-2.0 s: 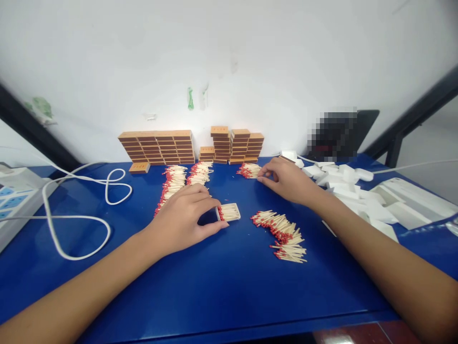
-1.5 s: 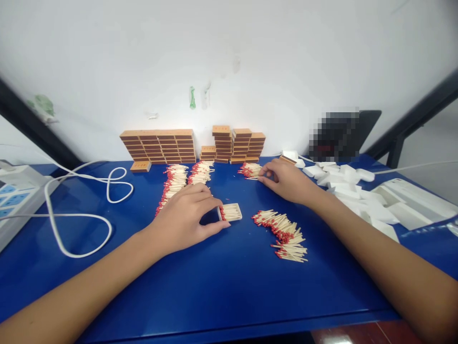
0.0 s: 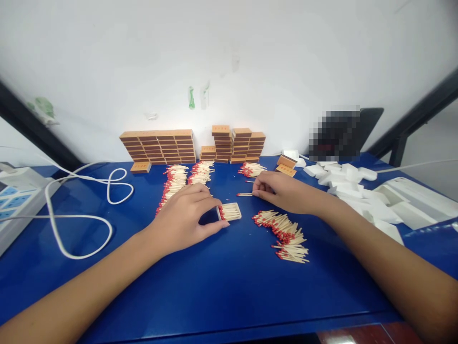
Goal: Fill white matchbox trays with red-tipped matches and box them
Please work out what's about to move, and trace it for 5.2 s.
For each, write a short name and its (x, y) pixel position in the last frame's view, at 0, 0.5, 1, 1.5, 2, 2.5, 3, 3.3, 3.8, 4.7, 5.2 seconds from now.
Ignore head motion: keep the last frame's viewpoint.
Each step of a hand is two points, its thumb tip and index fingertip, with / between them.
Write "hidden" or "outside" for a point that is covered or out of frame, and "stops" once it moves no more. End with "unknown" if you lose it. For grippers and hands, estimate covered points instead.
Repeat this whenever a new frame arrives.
red-tipped match: (245, 194) (242, 195) (229, 206) hidden hidden hidden hidden hidden hidden hidden hidden
red-tipped match: hidden hidden hidden hidden (254, 178) (239, 194) (228, 209) hidden hidden hidden hidden
red-tipped match: hidden hidden hidden hidden hidden hidden hidden hidden hidden (254, 179) (240, 195)
red-tipped match: (250, 182) (250, 182) (250, 182) (250, 182) (250, 182) (250, 182) (250, 182) (250, 182) (252, 182) (242, 188) (236, 191)
right hand: (254, 191)/(258, 197) (245, 193)/(250, 199) (235, 205)/(238, 206) (259, 181)/(261, 184) (259, 179)/(263, 182) (244, 192)/(249, 197) (236, 211)/(238, 215) (253, 182)/(255, 185) (258, 180)/(261, 185) (261, 178)/(265, 182) (246, 191)/(252, 197)

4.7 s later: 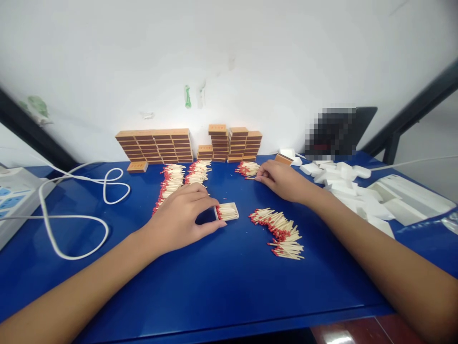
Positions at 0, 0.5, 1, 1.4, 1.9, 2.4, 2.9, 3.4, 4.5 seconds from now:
red-tipped match: (251, 178) (237, 194) (227, 207) (225, 209) hidden hidden hidden hidden hidden
red-tipped match: (239, 186) (232, 190) (232, 190) (232, 190) (234, 190) (249, 179) hidden hidden hidden
red-tipped match: hidden hidden hidden hidden hidden hidden hidden (249, 179) (232, 198)
right hand: (258, 177)/(262, 181) (242, 190)/(249, 195) (233, 207)/(238, 211) (234, 208)/(235, 210) (240, 190)/(240, 192) (254, 178)/(259, 183) (256, 175)/(258, 179) (255, 179)/(259, 183) (237, 197)/(243, 201)

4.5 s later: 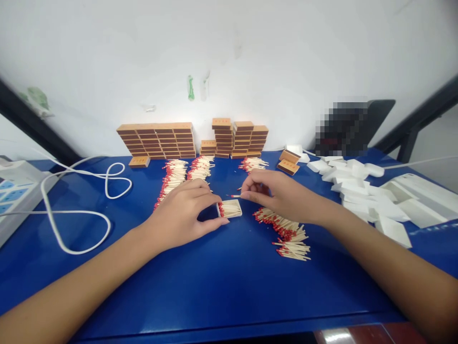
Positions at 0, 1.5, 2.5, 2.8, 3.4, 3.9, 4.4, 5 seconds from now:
red-tipped match: (235, 196) (228, 207) hidden hidden hidden hidden hidden hidden
red-tipped match: hidden hidden (243, 189) (241, 189) (255, 175) hidden hidden hidden
red-tipped match: hidden hidden hidden hidden hidden (236, 194) (228, 208) (228, 211)
right hand: (240, 194)/(246, 199) (235, 205)/(237, 206) (251, 184)/(254, 188) (247, 187)/(252, 190) (259, 174)/(263, 178) (243, 191)/(250, 196) (236, 211)/(238, 213) (239, 213)/(241, 217)

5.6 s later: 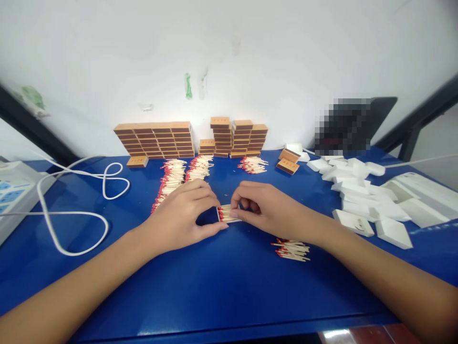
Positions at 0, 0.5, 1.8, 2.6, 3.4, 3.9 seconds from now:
white matchbox tray with matches: (228, 214) (228, 214) (227, 213) (221, 192) stops
orange matchbox sleeve: (289, 157) (289, 157) (289, 154) (268, 158) (244, 181) (243, 183)
left hand: (227, 224)/(222, 213) (226, 224)/(221, 211) (225, 223)/(218, 211) (218, 201)/(212, 191) stops
right hand: (234, 212)/(236, 213) (233, 210)/(236, 212) (277, 156)/(283, 161) (270, 153)/(268, 163) (243, 172)/(242, 179) (241, 174)/(240, 179)

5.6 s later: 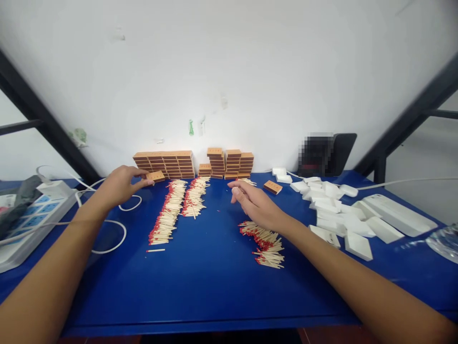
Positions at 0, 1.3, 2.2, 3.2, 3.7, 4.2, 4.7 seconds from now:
orange matchbox sleeve: (155, 177) (161, 180) (143, 181) stops
small stack of orange matchboxes: (215, 152) (215, 152) (215, 152) (212, 150) (213, 152) (197, 161) (196, 164)
left hand: (156, 182)/(149, 177) (160, 182)/(165, 182) (180, 186)/(182, 184) (184, 189)/(187, 189) stops
right hand: (232, 188)/(227, 189) (227, 197)/(232, 208) (263, 172)/(263, 173) (215, 158)/(213, 150) (218, 155)/(216, 153) (202, 160)/(199, 159) (199, 164)/(199, 164)

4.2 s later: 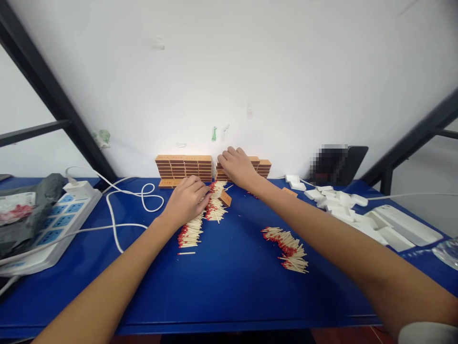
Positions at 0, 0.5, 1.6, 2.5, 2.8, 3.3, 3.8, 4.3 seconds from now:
orange matchbox: (225, 198) (225, 198) (237, 169) (238, 162) stops
orange matchbox: hidden hidden hidden (251, 158) (251, 158) (222, 162) (222, 163) (226, 162)
right hand: (224, 165)/(220, 163) (220, 168)/(218, 168) (237, 177)/(236, 168) (246, 159)/(250, 155) (244, 161)/(253, 159) (217, 165)/(224, 161) (220, 166)/(223, 164) (282, 173)/(284, 175)

